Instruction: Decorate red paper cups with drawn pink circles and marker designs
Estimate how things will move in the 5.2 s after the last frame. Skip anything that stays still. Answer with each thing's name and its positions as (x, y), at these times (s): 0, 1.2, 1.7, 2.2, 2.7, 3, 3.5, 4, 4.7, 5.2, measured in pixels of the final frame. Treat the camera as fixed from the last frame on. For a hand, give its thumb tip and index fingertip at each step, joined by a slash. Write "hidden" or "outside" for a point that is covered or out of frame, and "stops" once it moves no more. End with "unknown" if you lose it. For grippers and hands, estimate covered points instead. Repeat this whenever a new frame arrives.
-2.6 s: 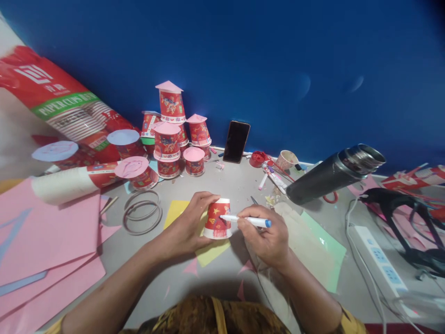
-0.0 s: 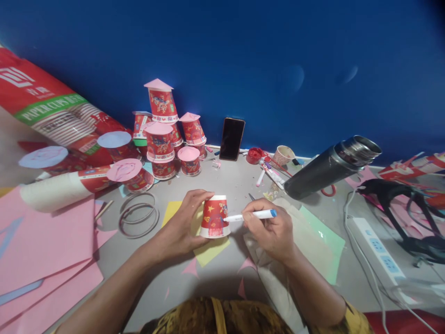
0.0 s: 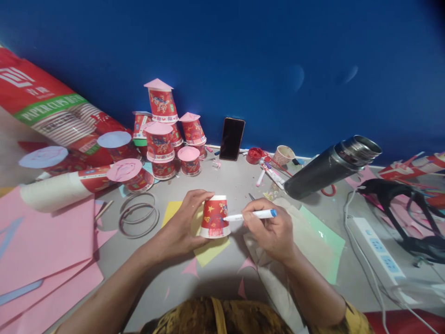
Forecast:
white marker with blue end: (250, 216) (250, 214) (249, 216) (244, 219) (242, 221) (241, 221) (240, 226) (236, 229) stops
left hand: (214, 232)/(217, 197) (214, 232)/(218, 198) (218, 235)/(219, 199) (219, 241)/(219, 201) stops
right hand: (247, 212)/(244, 221) (248, 211)/(244, 220) (246, 211)/(242, 220) (240, 215)/(237, 224) (237, 217)/(234, 225) (236, 218)/(233, 225) (235, 222)/(232, 230) (232, 226)/(229, 236) stops

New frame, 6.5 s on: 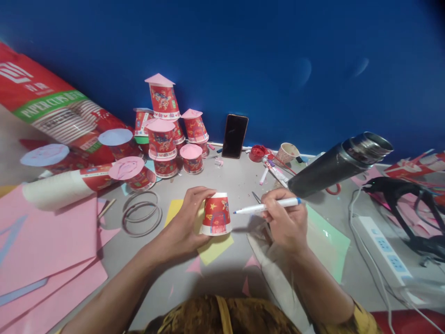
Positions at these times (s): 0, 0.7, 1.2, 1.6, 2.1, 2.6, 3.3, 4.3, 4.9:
red paper cup with white rim: (216, 213) (208, 203) (207, 201) (205, 199) (205, 199) (199, 194) (204, 204) (206, 203) (209, 210)
white marker with blue end: (268, 206) (245, 208) (246, 202) (251, 209) (249, 208) (245, 201) (250, 197) (253, 203) (241, 222)
left hand: (211, 227)/(218, 195) (205, 216)/(203, 185) (203, 214)/(204, 182) (210, 213)/(200, 181) (209, 211)/(202, 180) (203, 203)/(193, 176) (209, 222)/(201, 179) (209, 216)/(207, 184) (215, 223)/(213, 190)
right hand: (263, 199)/(263, 206) (246, 198)/(248, 210) (250, 195)/(250, 205) (248, 196)/(254, 211) (247, 199)/(253, 211) (244, 200)/(242, 201) (248, 194)/(240, 198) (248, 199)/(244, 204) (229, 224)/(226, 220)

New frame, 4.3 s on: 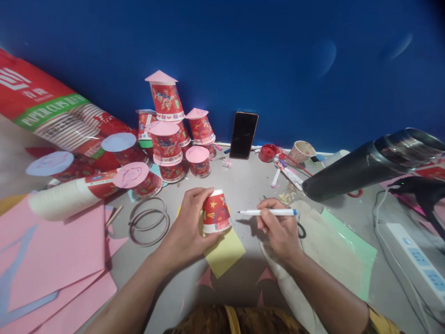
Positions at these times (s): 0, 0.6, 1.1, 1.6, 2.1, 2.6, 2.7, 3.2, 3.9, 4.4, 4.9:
red paper cup with white rim: (216, 212) (219, 219) (221, 220) (221, 220) (221, 220) (221, 220) (221, 219) (221, 218) stops
white marker with blue end: (268, 212) (256, 236) (255, 237) (253, 237) (253, 239) (251, 236) (253, 236) (257, 237) (267, 228) (263, 230) (265, 234)
left hand: (219, 225)/(216, 191) (226, 233)/(223, 197) (228, 234)/(226, 199) (230, 236)/(227, 199) (230, 236)/(227, 199) (229, 235)/(227, 200) (229, 235)/(226, 200) (228, 233)/(226, 198) (216, 229)/(222, 197) stops
right hand: (262, 208)/(257, 212) (243, 237)/(239, 233) (242, 236)/(237, 237) (240, 236)/(235, 238) (240, 238)/(235, 240) (239, 235)/(235, 238) (239, 234)/(235, 237) (245, 233)/(240, 235) (255, 224)/(251, 228) (253, 226)/(248, 231) (255, 228)/(250, 237)

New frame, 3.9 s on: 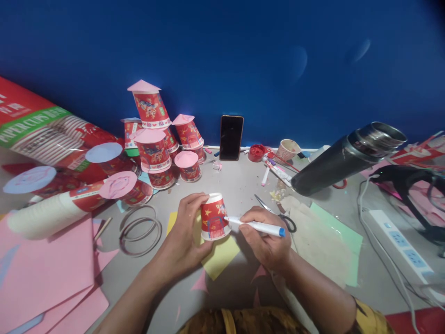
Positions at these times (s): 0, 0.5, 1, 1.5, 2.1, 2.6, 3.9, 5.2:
red paper cup with white rim: (215, 217) (215, 217) (214, 218) (213, 217) (212, 217) (208, 215) (217, 212) (206, 207)
white marker with blue end: (255, 225) (252, 228) (254, 232) (254, 231) (257, 225) (250, 215) (248, 221) (237, 222)
left hand: (209, 232)/(211, 199) (206, 233)/(212, 200) (206, 234)/(212, 199) (205, 234)/(211, 199) (206, 234)/(211, 199) (204, 230)/(206, 196) (215, 235)/(208, 193) (205, 218)/(194, 189)
right hand: (244, 223)/(240, 227) (242, 225)/(238, 231) (243, 226)/(239, 236) (243, 229)/(239, 237) (244, 223)/(241, 230) (241, 215)/(236, 212) (236, 227)/(235, 224) (281, 181)/(281, 181)

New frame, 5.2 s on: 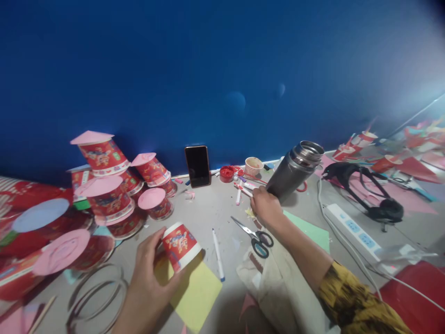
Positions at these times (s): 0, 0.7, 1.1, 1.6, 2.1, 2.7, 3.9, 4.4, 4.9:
red paper cup with white rim: (181, 247) (174, 255) (177, 264) (183, 262) stops
white marker with red tip: (248, 190) (218, 269) (213, 288) (195, 310) (194, 309) (193, 312) (194, 311) (195, 313) (198, 317)
left hand: (181, 260)/(165, 229) (176, 283)/(169, 231) (180, 288)/(178, 237) (180, 285)/(183, 238) (183, 284)/(185, 239) (183, 283)/(186, 239) (185, 283)/(186, 238) stops
right hand: (255, 197)/(255, 197) (237, 258)/(229, 249) (229, 273)/(220, 272) (211, 291)/(205, 300) (209, 290)/(204, 297) (207, 293)/(203, 298) (206, 292)/(205, 298) (208, 291)/(205, 301) (210, 290)/(208, 301)

